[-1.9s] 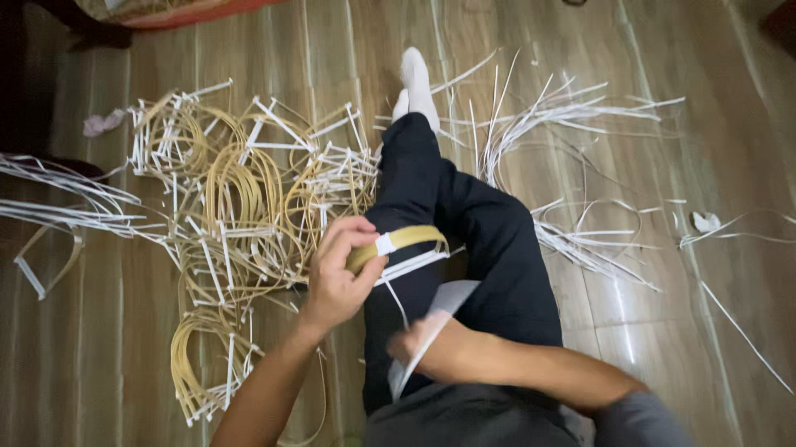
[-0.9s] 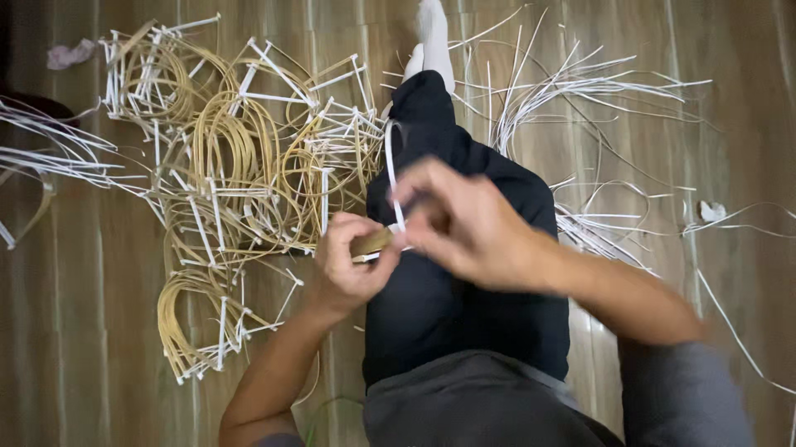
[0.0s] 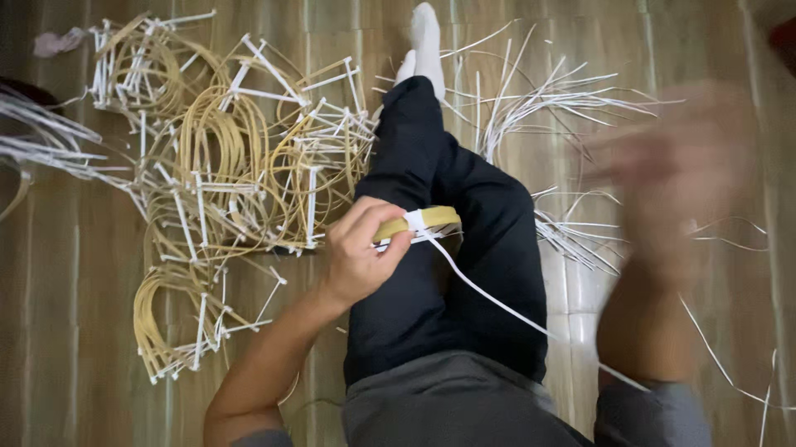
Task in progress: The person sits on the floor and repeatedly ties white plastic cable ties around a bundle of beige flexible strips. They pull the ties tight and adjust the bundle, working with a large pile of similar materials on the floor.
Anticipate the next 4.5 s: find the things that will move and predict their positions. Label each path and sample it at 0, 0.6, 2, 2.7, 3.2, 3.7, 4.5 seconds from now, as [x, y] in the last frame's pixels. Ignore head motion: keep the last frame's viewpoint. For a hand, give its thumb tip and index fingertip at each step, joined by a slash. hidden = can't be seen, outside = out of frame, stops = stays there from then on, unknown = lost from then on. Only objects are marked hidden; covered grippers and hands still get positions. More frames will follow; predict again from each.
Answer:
arched bundle of beige strips: [417, 221] [335, 189] [411, 222] [414, 219] [416, 220] [419, 220] [410, 245]
long white plastic tie strip: [510, 310] [399, 241] [564, 309] [594, 318] [581, 323] [570, 338] [544, 333]
left hand: [408, 229]/[399, 213] [309, 198]/[297, 184] [406, 232]/[393, 214] [412, 231]/[396, 213] [414, 234]/[401, 215] [414, 234]/[401, 215] [412, 253]/[402, 234]
right hand: [523, 203]/[534, 151] [490, 282]/[489, 274] [429, 240]/[430, 226] [425, 236]/[431, 223] [427, 234]/[431, 221] [433, 242]/[437, 234] [424, 252]/[432, 236]

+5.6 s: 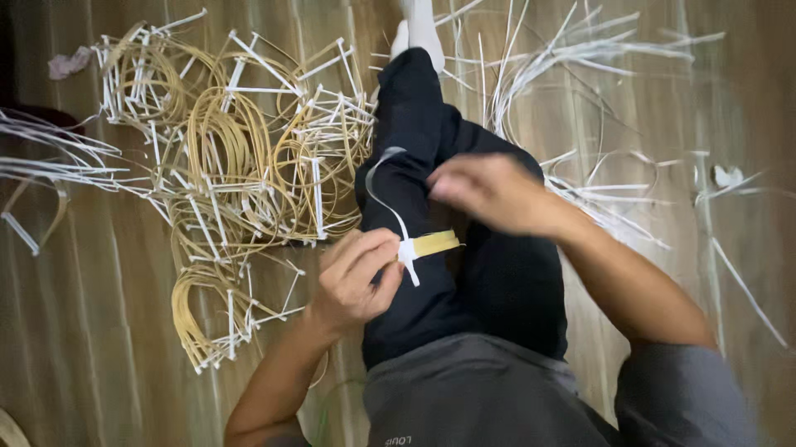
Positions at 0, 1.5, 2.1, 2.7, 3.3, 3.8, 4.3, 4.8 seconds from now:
arched bundle of beige strips: [413, 248] [387, 251] [395, 240] [398, 240] [396, 241] [422, 234] [388, 247] [374, 235]
long white plastic tie strip: [376, 196] [464, 202] [521, 253] [474, 216] [384, 248] [352, 176] [324, 324] [296, 327]
left hand: [400, 260]/[394, 248] [374, 256]/[359, 243] [365, 252]/[374, 238] [399, 251]/[387, 231] [391, 250]/[379, 230] [391, 257]/[380, 230] [387, 262]/[380, 261] [349, 284]/[338, 278]
right hand: [447, 191]/[440, 185] [418, 270]/[416, 270] [412, 287]/[411, 283] [413, 300]/[407, 294] [391, 228]/[376, 222] [357, 284]/[342, 265] [411, 265]/[415, 200] [400, 239]/[393, 212]

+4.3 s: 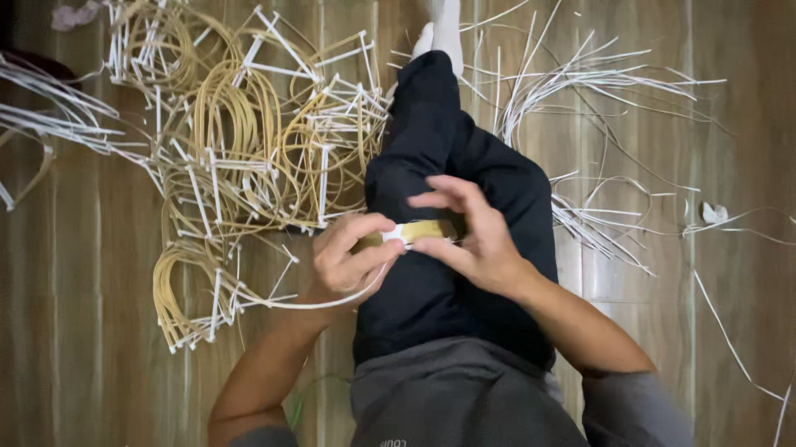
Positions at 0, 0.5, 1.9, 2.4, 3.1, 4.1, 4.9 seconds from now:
arched bundle of beige strips: [403, 232] [387, 219] [380, 204] [377, 208] [373, 215] [370, 227] [368, 234]
long white plastic tie strip: [330, 303] [305, 302] [325, 303] [313, 307] [310, 318] [331, 306] [352, 313]
left hand: [399, 247]/[395, 245] [362, 265]/[355, 256] [366, 218]/[360, 222] [361, 221]/[353, 225] [351, 227]/[348, 231] [358, 250]/[358, 237] [359, 260]/[358, 253]
right hand: [422, 253]/[435, 188] [412, 226]/[410, 198] [390, 213]/[384, 191] [382, 223]/[376, 196] [379, 228]/[372, 203] [376, 237]/[368, 221] [375, 244]/[368, 229]

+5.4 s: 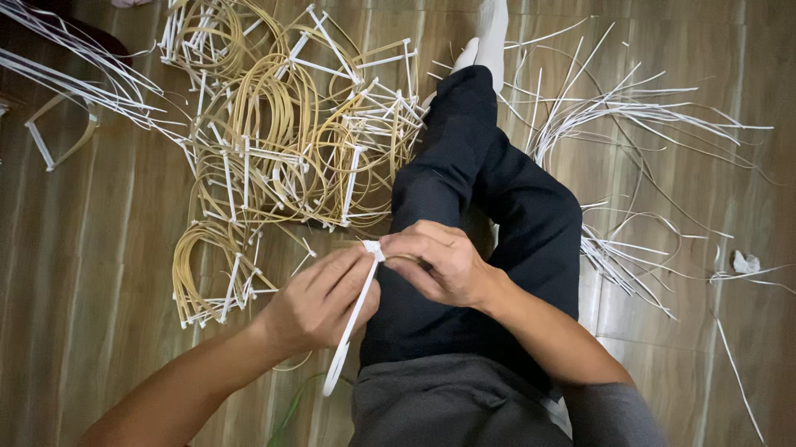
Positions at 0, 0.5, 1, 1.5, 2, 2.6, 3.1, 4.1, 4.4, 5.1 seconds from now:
arched bundle of beige strips: [376, 250] [370, 244] [368, 248] [368, 247] [380, 252] [397, 252] [408, 257] [429, 234] [423, 208] [445, 218]
long white plastic tie strip: [346, 338] [343, 337] [354, 335] [345, 334] [338, 330] [407, 281] [410, 293] [344, 302] [340, 292] [355, 313]
left hand: [373, 282]/[367, 278] [367, 280]/[361, 274] [371, 273]/[364, 265] [367, 285]/[361, 271] [365, 279]/[364, 263] [354, 151]/[377, 135] [402, 238]/[405, 236] [411, 247]/[415, 231] [399, 233]/[406, 214] [405, 242]/[426, 224]
right hand: [388, 263]/[385, 245] [388, 257]/[388, 243] [384, 263]/[382, 249] [384, 263]/[385, 249] [392, 263]/[394, 249] [425, 263]/[429, 260] [425, 264]/[429, 260] [445, 240]/[445, 228] [428, 218]/[432, 181] [416, 251]/[412, 273]

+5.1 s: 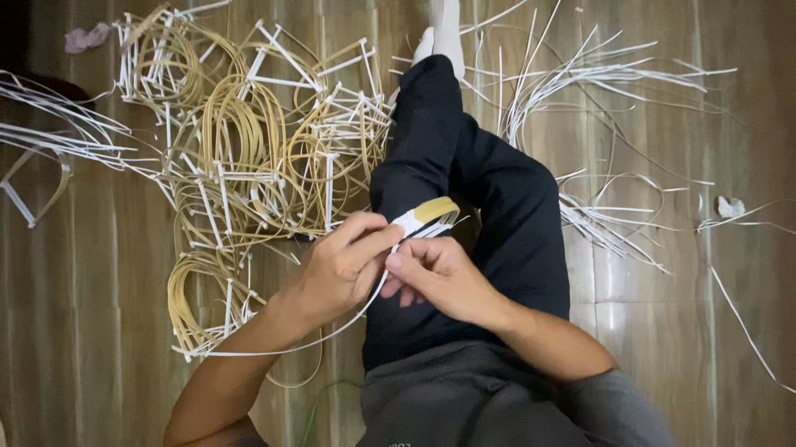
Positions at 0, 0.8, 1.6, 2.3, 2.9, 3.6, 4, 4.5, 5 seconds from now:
arched bundle of beige strips: [415, 220] [406, 229] [400, 235] [382, 230] [402, 260] [403, 274] [407, 249] [411, 266] [412, 268]
long white plastic tie strip: [342, 328] [371, 328] [378, 302] [422, 288] [451, 298] [445, 320] [401, 332] [359, 332] [435, 310]
left hand: [380, 250]/[398, 230] [377, 243]/[377, 254] [380, 252]/[372, 237] [411, 236]/[422, 229] [450, 296]/[453, 295] [435, 307]/[435, 285] [416, 317]/[415, 312] [259, 359]/[260, 357] [431, 332]/[430, 322]
right hand: [394, 257]/[394, 278] [385, 270]/[386, 284] [384, 266]/[380, 277] [433, 246]/[422, 217] [452, 292]/[437, 281] [456, 301]/[442, 295] [453, 283]/[438, 278] [459, 296]/[442, 283] [457, 301]/[441, 288]

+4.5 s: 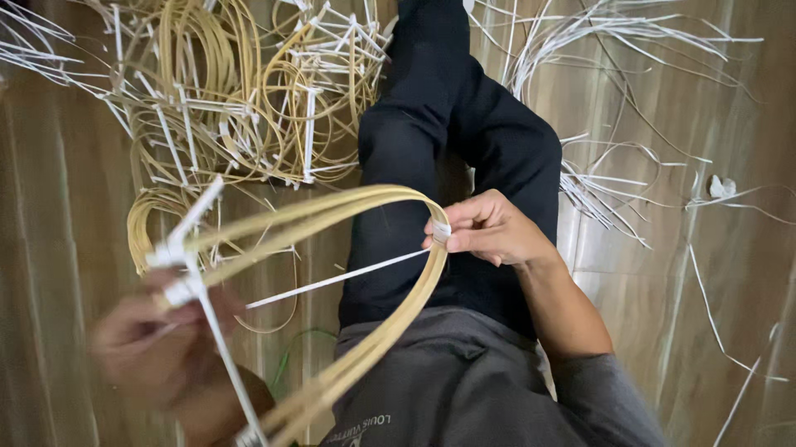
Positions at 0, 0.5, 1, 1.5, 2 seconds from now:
arched bundle of beige strips: [398, 205] [399, 207] [400, 214] [395, 224] [401, 220]
long white plastic tie strip: [336, 278] [425, 258] [430, 261] [431, 253] [436, 254]
left hand: [214, 305]/[216, 303] [419, 282]/[419, 271] [428, 279]/[427, 264] [430, 267]/[426, 260] [430, 280]/[434, 265]
right hand: [449, 242]/[431, 227] [447, 247]/[430, 232] [448, 252]/[431, 237] [443, 260]/[429, 245] [448, 259]/[433, 245]

